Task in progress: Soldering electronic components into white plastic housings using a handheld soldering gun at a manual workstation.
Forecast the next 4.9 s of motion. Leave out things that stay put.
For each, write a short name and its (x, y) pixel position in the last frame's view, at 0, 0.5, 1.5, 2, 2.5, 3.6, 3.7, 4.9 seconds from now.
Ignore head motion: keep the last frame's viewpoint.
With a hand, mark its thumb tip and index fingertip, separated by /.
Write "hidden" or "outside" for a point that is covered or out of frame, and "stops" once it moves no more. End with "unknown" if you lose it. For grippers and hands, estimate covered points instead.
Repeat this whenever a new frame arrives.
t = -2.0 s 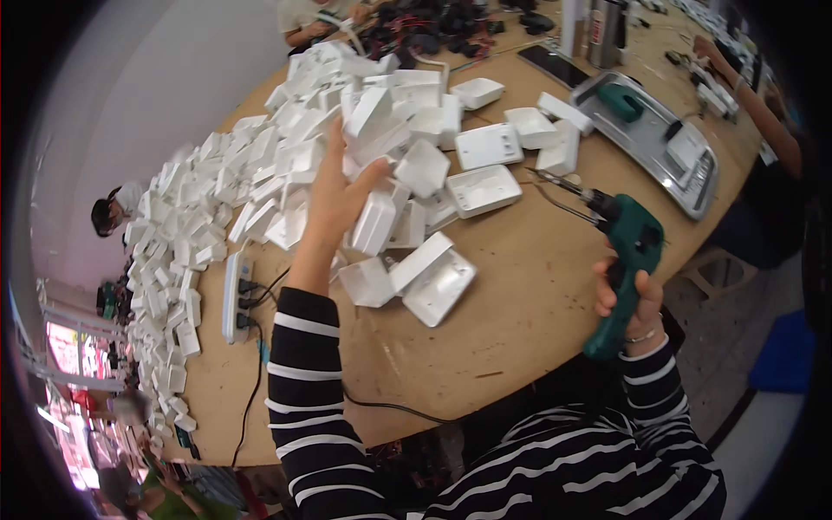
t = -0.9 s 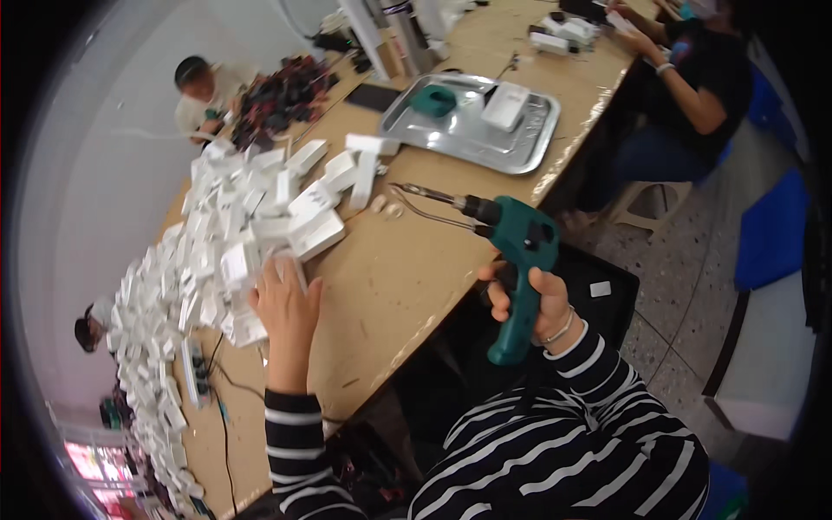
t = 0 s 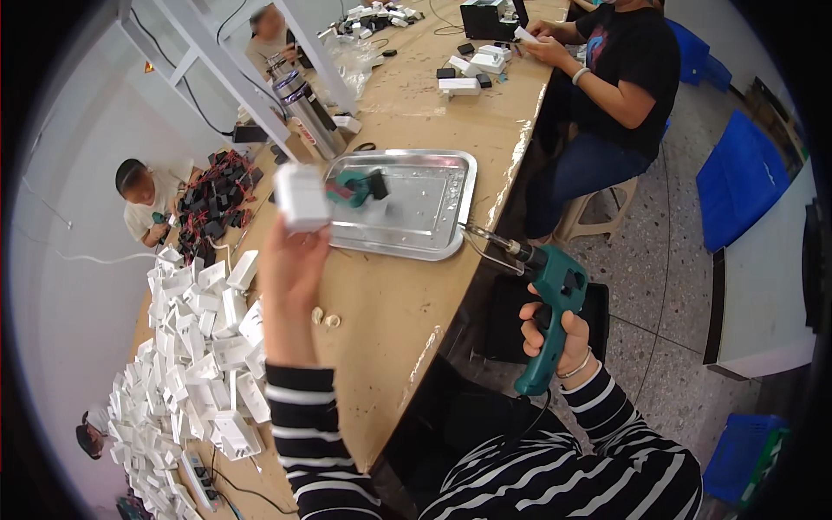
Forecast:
green soldering gun: (559, 281) (465, 311) (323, 375) (373, 373) (374, 373) (377, 391) (379, 393) (331, 337)
white housing with wired component: (303, 198) (275, 412) (304, 410) (323, 409) (320, 408) (318, 411) (319, 410) (331, 405)
left hand: (275, 219)/(295, 207) (283, 432)/(284, 420) (325, 427)/(322, 417) (334, 439)/(336, 418) (347, 440)/(347, 431) (326, 433)/(325, 427) (331, 430)/(328, 424) (373, 429)/(365, 424)
right hand: (571, 313)/(527, 284) (494, 340)/(437, 318) (331, 401)/(311, 374) (381, 393)/(359, 372) (379, 384)/(357, 375) (365, 422)/(350, 392) (370, 421)/(354, 391) (335, 359)/(322, 344)

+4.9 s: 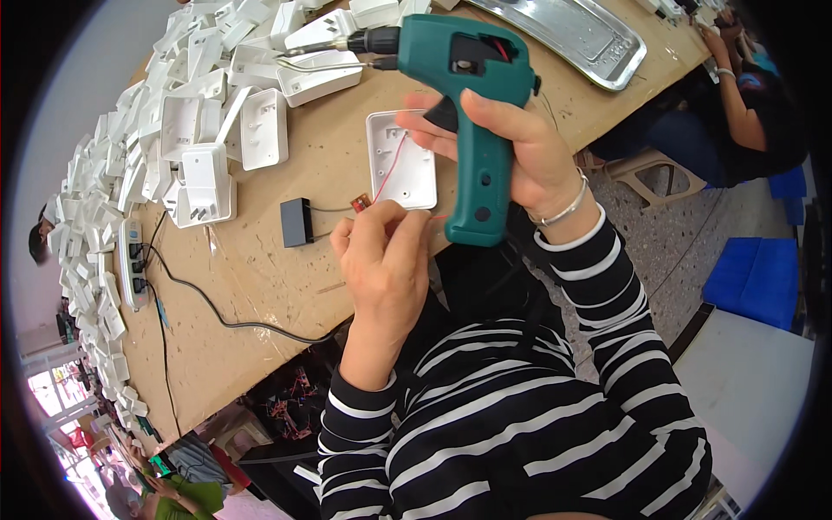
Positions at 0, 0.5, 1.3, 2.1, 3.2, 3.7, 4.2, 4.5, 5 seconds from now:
green soldering gun: (468, 68) (529, 167) (540, 157) (621, 248) (597, 244) stops
white housing with wired component: (402, 160) (418, 179) (423, 175) (422, 171) (425, 168) (427, 167) (428, 167) (429, 167) hidden
left hand: (422, 227)/(423, 214) (413, 204)/(411, 197) (409, 190)/(408, 191) (411, 174)/(406, 177) (414, 176)/(412, 180) unknown
right hand: (473, 90)/(428, 79) (526, 206)/(485, 147) (530, 195)/(499, 138) (596, 299)/(580, 218) (558, 300)/(564, 268) (552, 301)/(558, 261) (553, 301)/(560, 236) (552, 301)/(561, 238) (555, 306)/(560, 255)

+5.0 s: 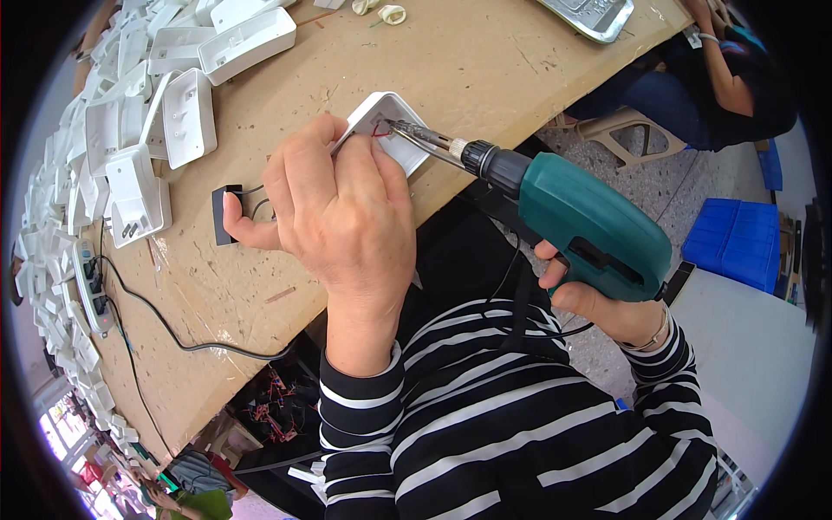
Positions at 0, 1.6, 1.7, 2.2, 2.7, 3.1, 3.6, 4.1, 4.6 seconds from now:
green soldering gun: (593, 227) (667, 184) (664, 183) (592, 133) (536, 121) (490, 118) (481, 142) (496, 144) (480, 155)
white housing with wired component: hidden (155, 249) (127, 298) hidden hidden hidden hidden hidden hidden
right hand: (549, 299)/(553, 237) (640, 246)/(630, 162) (641, 244)/(633, 159) (575, 219)/(536, 110) (537, 215)/(498, 109) (494, 210)/(459, 115) (481, 233)/(449, 135) (486, 235)/(463, 133) (473, 248)/(454, 139)

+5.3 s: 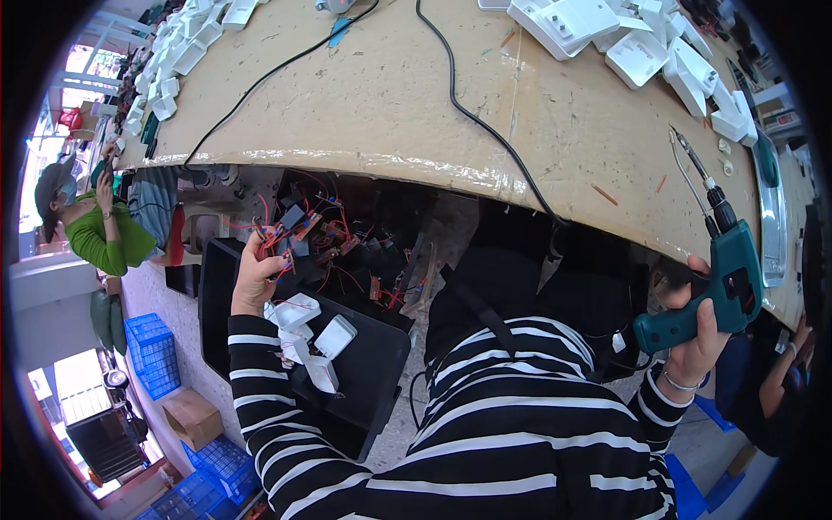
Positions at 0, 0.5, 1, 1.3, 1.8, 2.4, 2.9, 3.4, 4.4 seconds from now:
white plastic housing: (578, 18) (578, 18) (578, 18) (578, 18) (578, 18) (578, 18) (589, 11) (644, 149) (638, 142)
bundle of black components with red wires: (291, 237) (245, 230) (179, 216) (109, 186) outside (393, 55) (408, 44) stops
left hand: (282, 261)/(276, 226) (222, 271)/(213, 223) (141, 266)/(136, 199) (60, 232)/(69, 160) outside (359, 31)/(320, 3) (599, 17)/outside (600, 158)/(653, 130) (464, 22)/(486, 18)

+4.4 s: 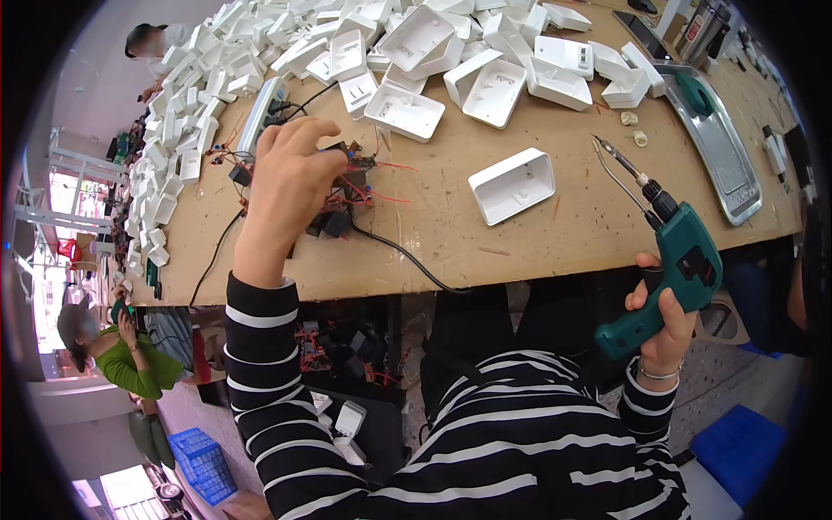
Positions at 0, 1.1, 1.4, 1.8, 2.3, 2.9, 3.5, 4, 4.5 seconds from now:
green soldering gun: (688, 256) (676, 237) (673, 234) (655, 194) (631, 195) (639, 218) (663, 234) (625, 259) (661, 245)
black component with red wires: hidden hidden (254, 127) (314, 149) (448, 210) (471, 222) (460, 229) (457, 237) (452, 236)
left hand: (328, 161)/(343, 149) (316, 153)/(320, 142) (194, 107)/(202, 99) (390, 172)/(402, 157) (506, 236)/(511, 229) (528, 258)/(527, 259) (526, 256)/(528, 251) (533, 267)/(539, 260) (525, 267)/(531, 262)
right hand: (667, 289)/(667, 240) (660, 272)/(649, 222) (661, 266)/(646, 219) (653, 220)/(618, 183) (591, 242)/(594, 179) (573, 254)/(596, 191) (595, 258)/(624, 204) (556, 279)/(576, 232) (584, 270)/(602, 222)

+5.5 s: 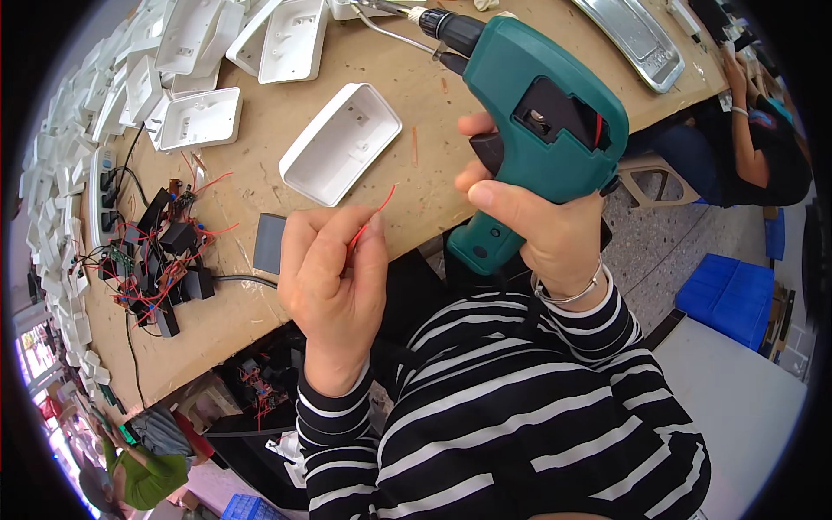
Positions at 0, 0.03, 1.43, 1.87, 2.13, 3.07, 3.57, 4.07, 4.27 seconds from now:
green soldering gun: (546, 113) (543, 113) (624, 199) (585, 199) (576, 187) (563, 177) stops
white plastic housing: (341, 144) (341, 144) (348, 132) stops
left hand: (372, 220)/(369, 210) (374, 220)/(370, 211) (346, 161)/(341, 150) (335, 153)/(334, 144) (333, 151)/(332, 143) (335, 146)/(326, 137) stops
right hand: (481, 190)/(485, 112) (478, 191)/(482, 113) (579, 267)/(571, 172) (549, 261)/(547, 183) (541, 251)/(537, 184) (535, 251)/(523, 169) (526, 243)/(529, 207) (523, 249)/(524, 189) (523, 245)/(523, 188)

